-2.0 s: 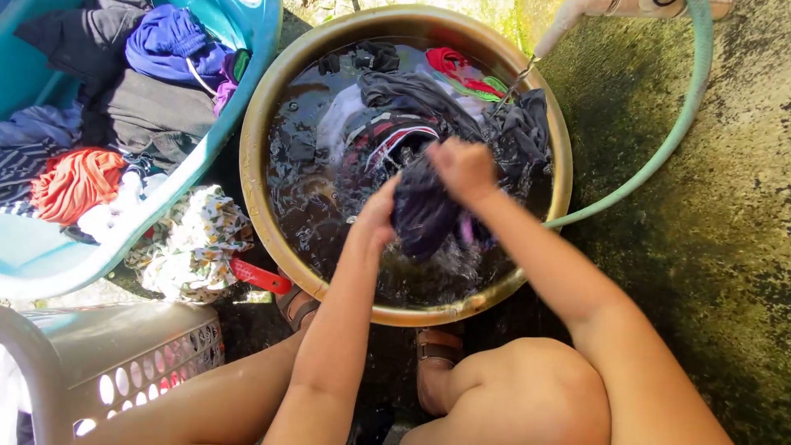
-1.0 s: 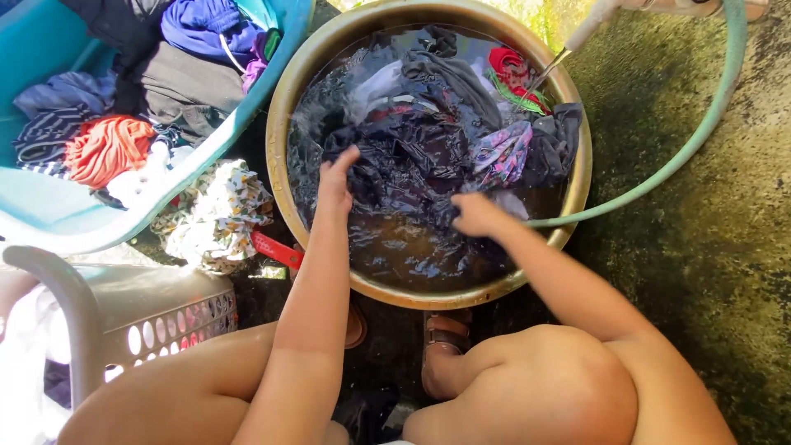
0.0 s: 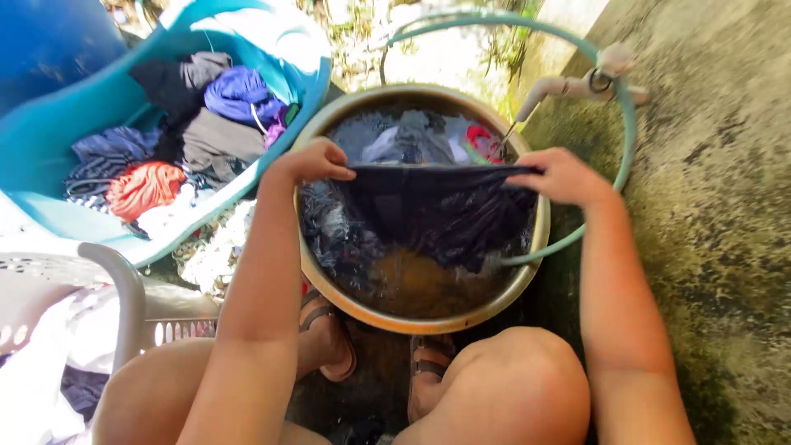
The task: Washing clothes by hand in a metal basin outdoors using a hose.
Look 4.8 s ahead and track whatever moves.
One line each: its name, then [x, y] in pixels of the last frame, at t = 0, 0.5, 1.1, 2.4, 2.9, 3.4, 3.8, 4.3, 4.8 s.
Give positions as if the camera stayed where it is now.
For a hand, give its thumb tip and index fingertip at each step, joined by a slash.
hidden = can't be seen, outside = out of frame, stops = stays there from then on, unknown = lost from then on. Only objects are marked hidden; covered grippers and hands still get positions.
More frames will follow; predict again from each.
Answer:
dark navy garment: [439, 208] [431, 189] [408, 251] [440, 225] [421, 217] [463, 201] [466, 242] [452, 286] [278, 132]
small purple patterned garment: [417, 240] [417, 240] [417, 240] [417, 240] [417, 240] [417, 240] [417, 240] [417, 240] [440, 232]
left hand: [351, 178]/[332, 174] [335, 152]/[326, 129] [374, 261]/[371, 245] [409, 237]/[417, 225] [373, 207]/[419, 195] [463, 203]/[466, 168] [479, 299]/[503, 292] [497, 335]/[492, 332] [208, 120]/[207, 115]
right hand: [511, 186]/[513, 181] [549, 146]/[546, 136] [456, 295]/[454, 290] [495, 170]/[466, 173] [426, 210]/[438, 178] [483, 183]/[459, 182] [463, 214]/[451, 213] [425, 261]/[421, 267] [449, 194]/[426, 206]

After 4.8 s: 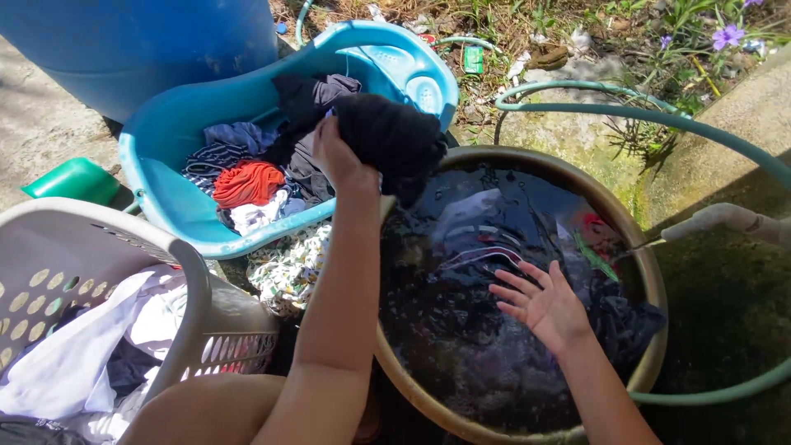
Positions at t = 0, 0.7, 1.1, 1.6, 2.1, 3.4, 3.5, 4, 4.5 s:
dark navy garment: [389, 142] [358, 128] stops
small purple patterned garment: [557, 321] [553, 302] [541, 276] [523, 273] [500, 277] [516, 253] [506, 258] [446, 290] [296, 126]
left hand: [335, 120]/[334, 114] [482, 284]/[478, 258] [495, 297]/[494, 288] [487, 260]/[498, 264] [458, 247]/[464, 256] [551, 242]/[529, 246] [537, 243]/[529, 250] [438, 220]/[445, 240] [315, 111]/[297, 117]
right hand: [555, 260]/[519, 260] [543, 291]/[540, 282] [534, 296]/[536, 288] [471, 264]/[478, 281] [530, 286]/[528, 282] [529, 260]/[497, 252] [530, 261]/[509, 256] [470, 258]/[451, 271] [522, 270]/[507, 275]

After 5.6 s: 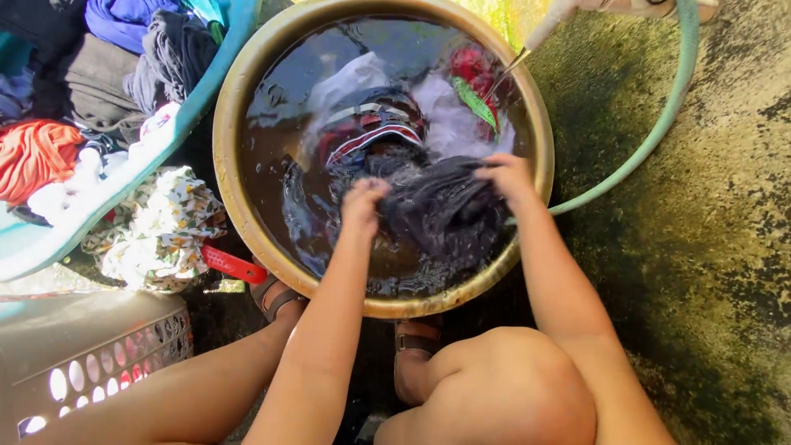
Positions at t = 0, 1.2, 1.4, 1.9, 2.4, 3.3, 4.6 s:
dark grey garment: [442, 208] [450, 186] [460, 180] [421, 173] [444, 180] [418, 168] [442, 171]
left hand: [387, 187]/[382, 181] [395, 226]/[388, 212] [375, 188]/[365, 178] [424, 207]/[412, 194] [324, 150]/[322, 154] [321, 143]/[305, 121] [426, 186]/[414, 158]
right hand: [472, 174]/[473, 165] [476, 144]/[476, 153] [551, 106]/[537, 127] [475, 174]/[474, 147] [517, 140]/[517, 135] [525, 135]/[527, 122] [496, 117]/[462, 119]

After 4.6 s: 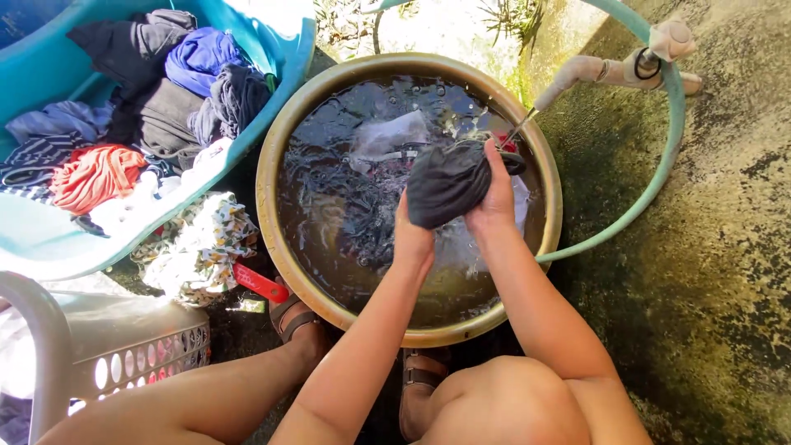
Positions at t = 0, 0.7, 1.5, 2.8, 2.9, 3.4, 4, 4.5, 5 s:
dark grey garment: [447, 183] [446, 195] [349, 126] [144, 154] stops
red garment with green trim: [504, 145] [504, 145] [504, 145] [431, 201] [431, 208] [423, 222] [409, 232] [396, 181] [392, 232]
left hand: [432, 197]/[424, 172] [439, 202]/[445, 162] [274, 207]/[273, 200] [385, 219]/[385, 215] [380, 218]/[381, 215] [394, 206]/[399, 201] [405, 228]/[391, 209] [386, 160]/[386, 161] [378, 186]/[379, 210]
right hand: [497, 140]/[467, 140] [487, 158]/[449, 165] [349, 92]/[334, 106] [408, 225]/[411, 222] [442, 192]/[445, 196] [447, 193]/[449, 196] [422, 218]/[429, 218] [434, 174]/[418, 174] [388, 195]/[382, 215]

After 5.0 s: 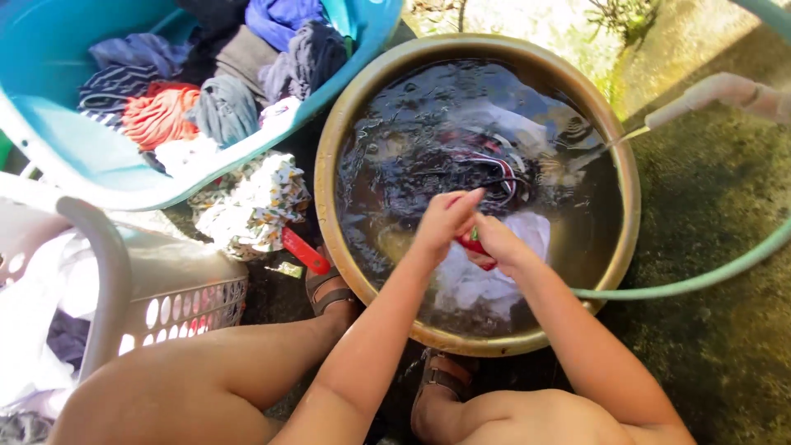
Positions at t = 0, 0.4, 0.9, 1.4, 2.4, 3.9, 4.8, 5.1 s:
red garment with green trim: [475, 242] [343, 39] [310, 41] stops
white cloth: [488, 272] [488, 272] [490, 270] [488, 236] [467, 224] [538, 187] [594, 229] [515, 244]
left hand: [475, 192]/[467, 216] [348, 182]/[357, 164] [473, 262]/[466, 231] [469, 196]/[480, 200] [443, 201]/[458, 196] [459, 190]/[521, 194] [557, 241]/[571, 237] [501, 236]/[518, 235]
right hand: [478, 203]/[465, 221] [410, 31]/[405, 30] [503, 258]/[525, 238] [483, 208]/[486, 206] [464, 207]/[479, 203] [515, 213]/[533, 196] [551, 217]/[545, 201] [514, 219]/[504, 212]

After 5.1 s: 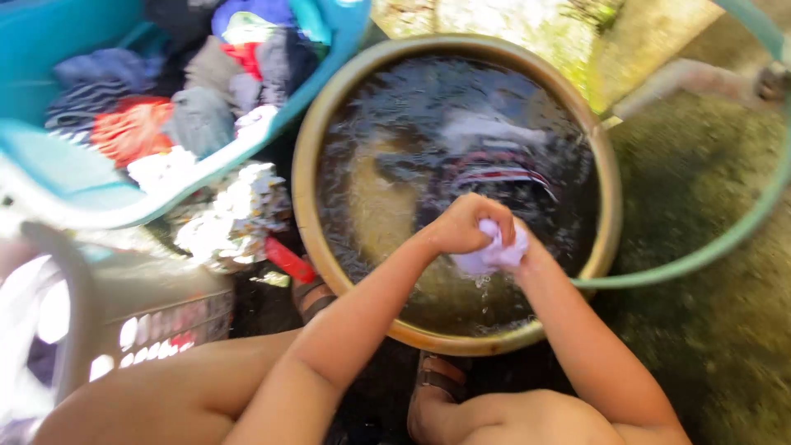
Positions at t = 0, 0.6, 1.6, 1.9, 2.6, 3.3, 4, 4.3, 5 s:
white cloth: [492, 247] [177, 152] [162, 159] stops
black garment with red and white stripes: [497, 177] [497, 177] [479, 244] [504, 202] [467, 220] [524, 221] [460, 214] [484, 193] [491, 185]
left hand: [482, 238]/[499, 236] [272, 140]/[253, 160] [428, 241]/[429, 219] [435, 166]/[436, 142] [415, 224]/[427, 202] [532, 97]/[551, 89] [446, 254]/[429, 179] [450, 257]/[429, 188] [444, 166]/[454, 160]
right hand: [497, 219]/[488, 212] [533, 224]/[526, 221] [514, 254]/[525, 241] [598, 182]/[609, 168] [509, 264]/[504, 229] [622, 149]/[628, 110] [447, 234]/[465, 223] [487, 151]/[490, 154] [567, 185]/[535, 162]

